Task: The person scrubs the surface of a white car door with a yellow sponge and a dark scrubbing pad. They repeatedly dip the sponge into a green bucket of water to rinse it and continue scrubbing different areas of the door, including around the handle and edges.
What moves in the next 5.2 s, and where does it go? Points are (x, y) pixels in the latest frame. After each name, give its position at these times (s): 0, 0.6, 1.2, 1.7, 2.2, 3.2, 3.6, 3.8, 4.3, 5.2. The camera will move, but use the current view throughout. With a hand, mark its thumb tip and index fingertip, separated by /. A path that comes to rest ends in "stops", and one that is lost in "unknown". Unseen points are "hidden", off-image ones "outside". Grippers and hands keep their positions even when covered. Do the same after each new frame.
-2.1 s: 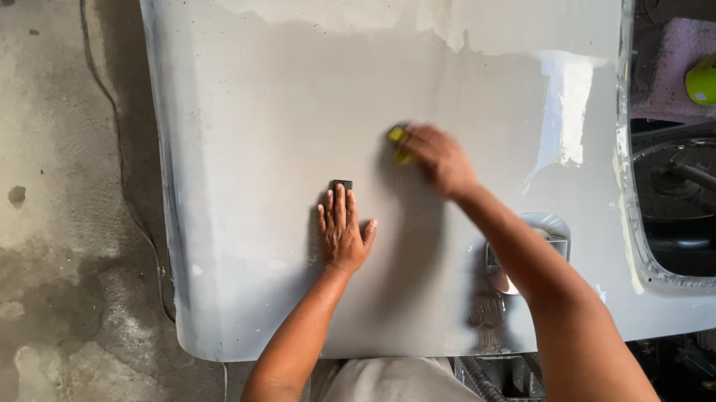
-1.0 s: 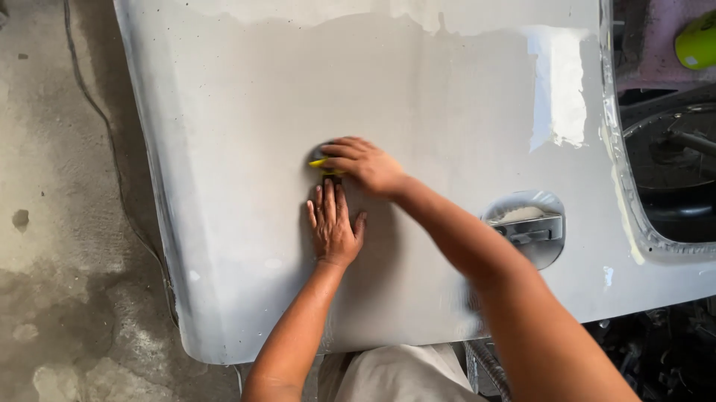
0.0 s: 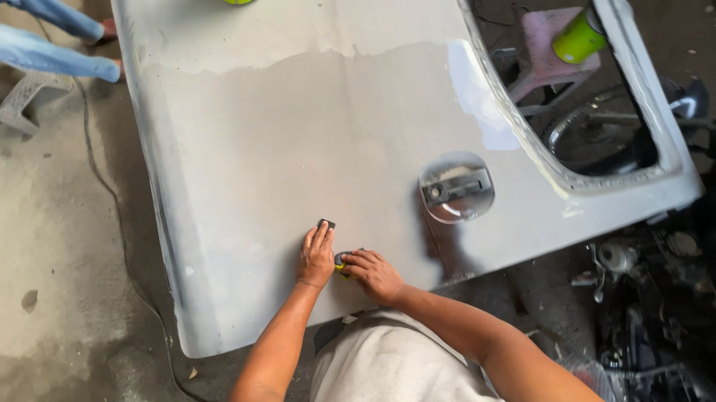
yellow and grey sponge cloth: (343, 264) (379, 288) outside outside outside outside outside outside outside outside
dark sanding pad: (326, 227) (356, 259) outside outside outside outside outside outside outside outside
left hand: (328, 245)/(329, 229) (352, 269)/(358, 256) outside outside outside outside outside outside outside outside
right hand: (357, 278)/(343, 267) (383, 281)/(379, 277) outside outside outside outside outside outside outside outside

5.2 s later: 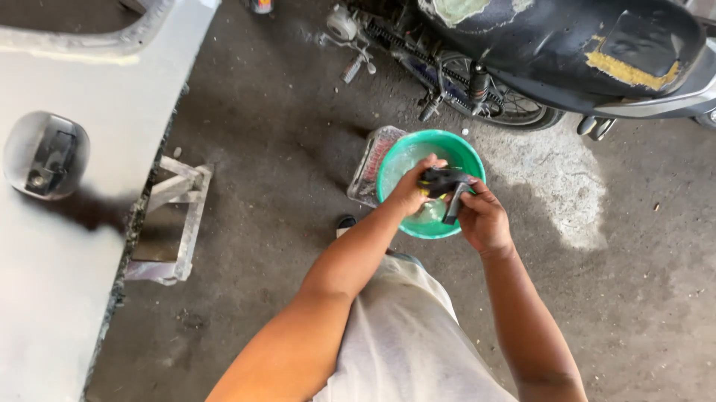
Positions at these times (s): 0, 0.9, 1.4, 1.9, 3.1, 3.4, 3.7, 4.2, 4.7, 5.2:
yellow and grey sponge cloth: (437, 182) (396, 174) (196, 230) (16, 344) outside outside outside outside outside outside
dark sanding pad: (455, 203) (288, 211) (208, 215) (53, 306) outside outside outside outside outside outside
left hand: (429, 160)/(442, 162) (412, 147)/(400, 141) (183, 219)/(181, 217) (3, 337)/(5, 344) outside outside outside outside outside outside
right hand: (464, 196)/(460, 178) (411, 170)/(399, 169) (206, 220)/(196, 210) (43, 309)/(37, 301) outside outside outside outside outside outside

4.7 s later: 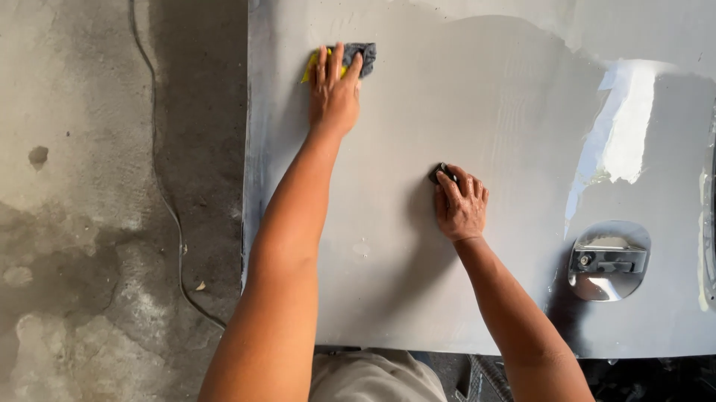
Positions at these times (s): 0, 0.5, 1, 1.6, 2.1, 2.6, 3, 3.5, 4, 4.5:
yellow and grey sponge cloth: (343, 63) (344, 171) (339, 160) (337, 156) (334, 154) (335, 156) (333, 159) (331, 153) (334, 155) (335, 157)
dark sanding pad: (443, 174) (410, 171) (367, 99) (411, 37) (348, 65) (332, 63) (350, 40) (315, 54) (320, 92) (380, 31)
left hand: (355, 85)/(357, 59) (354, 191)/(355, 170) (354, 175)/(352, 152) stops
right hand: (439, 189)/(438, 174) (409, 197)/(409, 170) (383, 123)/(375, 103) (402, 70)/(389, 59) (384, 78)/(375, 59) (344, 91)/(323, 82) (351, 72)/(338, 55) (338, 80)/(325, 61) (351, 102)/(334, 90) (374, 64)/(363, 41)

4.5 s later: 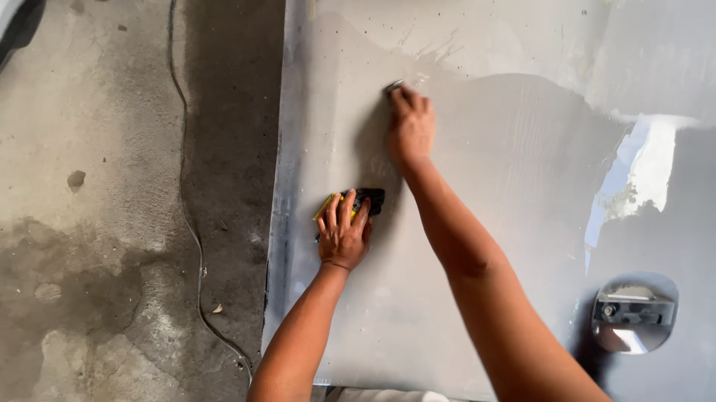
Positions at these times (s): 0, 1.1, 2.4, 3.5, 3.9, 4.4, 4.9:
dark sanding pad: (396, 90) (373, 116) (383, 85) (397, 117) (354, 139) (351, 141) (324, 159)
right hand: (390, 119)/(380, 99) (398, 133)/(389, 110) (382, 110)/(374, 87) (407, 139)/(398, 123) (375, 161)/(363, 147) (366, 157)/(350, 145) (346, 167)/(335, 156)

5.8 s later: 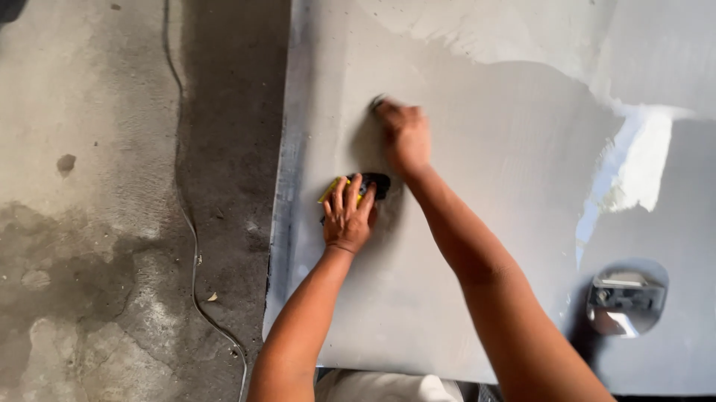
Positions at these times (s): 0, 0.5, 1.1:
dark sanding pad: (379, 106) (369, 149) (380, 123)
right hand: (389, 128)/(378, 107) (398, 154)/(384, 142) (401, 147)/(393, 133)

